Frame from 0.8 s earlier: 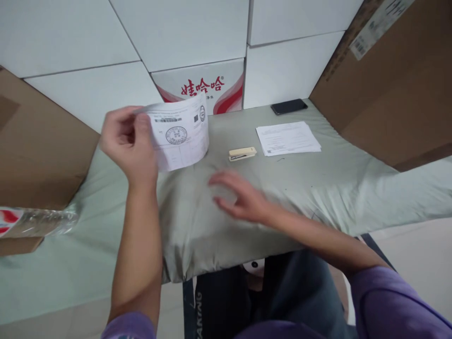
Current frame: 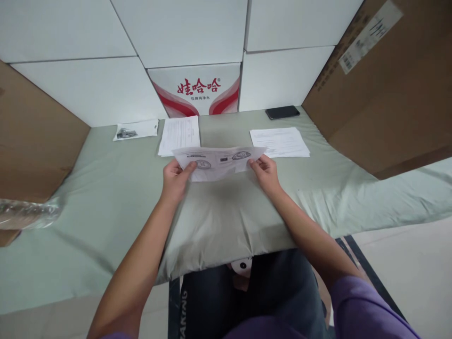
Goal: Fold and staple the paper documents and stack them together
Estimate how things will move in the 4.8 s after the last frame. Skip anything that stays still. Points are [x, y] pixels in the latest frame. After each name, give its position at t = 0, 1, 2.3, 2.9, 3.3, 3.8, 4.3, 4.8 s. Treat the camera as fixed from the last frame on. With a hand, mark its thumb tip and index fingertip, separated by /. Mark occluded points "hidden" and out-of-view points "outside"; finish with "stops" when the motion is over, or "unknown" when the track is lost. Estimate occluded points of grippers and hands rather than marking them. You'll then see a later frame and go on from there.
stamped white paper document: [220, 163] [217, 161] [228, 163] [222, 159] [220, 161] [229, 182] [234, 189] [240, 186]
left hand: [195, 163]/[191, 156] [202, 169]/[203, 164] [209, 171]/[213, 167] [200, 164]/[203, 163] [197, 165]/[200, 164] [209, 175]/[211, 174] [209, 174]/[212, 171] [212, 172]/[219, 169]
right hand: [248, 160]/[244, 158] [242, 169]/[241, 171] [249, 166]/[247, 165] [245, 166]/[246, 171] [242, 169]/[244, 174] [250, 167]/[254, 172] [258, 182]/[259, 185] [262, 181]/[265, 184]

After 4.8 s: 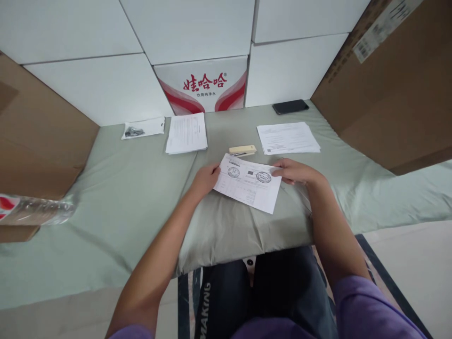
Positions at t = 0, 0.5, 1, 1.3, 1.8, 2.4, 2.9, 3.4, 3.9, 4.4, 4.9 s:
stamped white paper document: [249, 183] [250, 183] [250, 184] [247, 186] [247, 186] [247, 187] [247, 188] [247, 189] [246, 189] [245, 188] [229, 189]
left hand: [220, 168]/[227, 166] [222, 167]/[228, 165] [222, 168]/[229, 165] [219, 167]/[227, 158] [221, 169]/[230, 162] [222, 168]/[230, 162] [222, 169]/[230, 162] [221, 169]/[230, 162] [221, 169]/[229, 163] [221, 170]/[229, 164] [205, 166]/[212, 156]
right hand: [271, 178]/[274, 180] [274, 175]/[282, 177] [235, 135]/[233, 137] [229, 135]/[225, 135] [229, 137]/[225, 137] [229, 137]/[226, 138] [229, 137]/[226, 137] [230, 135]/[226, 131] [230, 137]/[227, 134] [230, 133]/[227, 130] [246, 120]/[245, 125]

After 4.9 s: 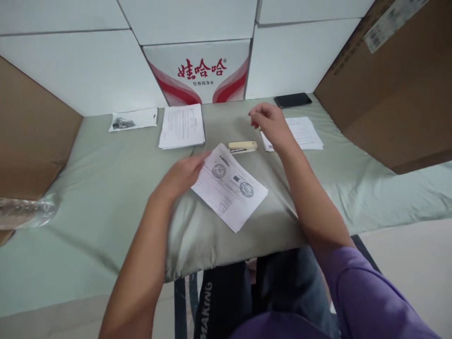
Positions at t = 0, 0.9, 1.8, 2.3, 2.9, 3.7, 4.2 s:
stamped white paper document: [229, 187] [249, 158] [293, 126] [297, 127] [291, 130] [290, 132] [291, 133]
left hand: [203, 163]/[211, 152] [210, 156]/[210, 156] [234, 168]/[235, 166] [235, 169]/[237, 167] stops
right hand: [248, 113]/[247, 118] [272, 157]/[267, 153] [308, 134]/[303, 133] [320, 130]/[318, 132] [315, 132]/[312, 133] [316, 132]/[315, 135] [318, 131]/[322, 125]

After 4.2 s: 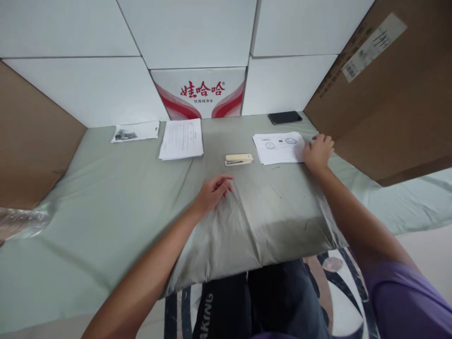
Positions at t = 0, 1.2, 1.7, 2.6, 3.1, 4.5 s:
stamped white paper document: hidden [184, 136] [184, 135] [187, 138] [180, 140] [236, 181]
left hand: [230, 181]/[234, 181] [183, 152]/[185, 153] [190, 157]/[191, 153] [171, 141]/[174, 136] [153, 138]/[157, 140] [216, 183]/[215, 180]
right hand: [308, 146]/[312, 141] outside outside/[210, 337] outside [229, 181]/[230, 162] [260, 182]/[252, 179]

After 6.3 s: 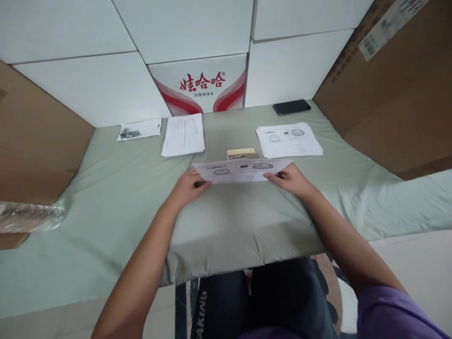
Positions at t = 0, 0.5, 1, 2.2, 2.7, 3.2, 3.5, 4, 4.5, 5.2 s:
stamped white paper document: [242, 170] [242, 169] [238, 168] [238, 205] [239, 196] [239, 197] [238, 192] stops
left hand: [210, 183]/[213, 181] [211, 182]/[213, 180] [209, 177]/[210, 180] [218, 183]/[220, 191] [215, 180]/[218, 184] [218, 179]/[212, 181] [219, 172]/[213, 172] stops

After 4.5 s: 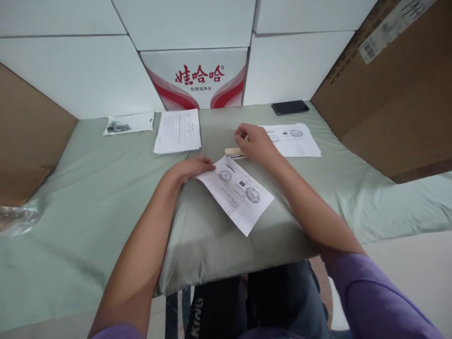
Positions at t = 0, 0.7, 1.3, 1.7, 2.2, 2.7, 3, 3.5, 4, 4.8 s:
stamped white paper document: [237, 194] [236, 195] [234, 196] [233, 196] [233, 196] [234, 196] [226, 192] [205, 180] [259, 147] [301, 133]
left hand: [218, 170]/[212, 171] [218, 171]/[213, 172] [217, 171]/[213, 172] [217, 170]/[213, 172] [217, 171]/[212, 172] [217, 171]/[211, 171] [210, 168]/[205, 168] [189, 154]/[181, 154] [219, 137]/[213, 143] [253, 174]/[251, 178]
right hand: [238, 139]/[236, 141] [230, 140]/[227, 141] [229, 139]/[227, 141] [229, 142]/[224, 141] [230, 143]/[225, 142] [231, 134]/[226, 138] [230, 133]/[227, 138] [210, 134]/[214, 145] [295, 167]/[284, 177] [322, 138]/[328, 142]

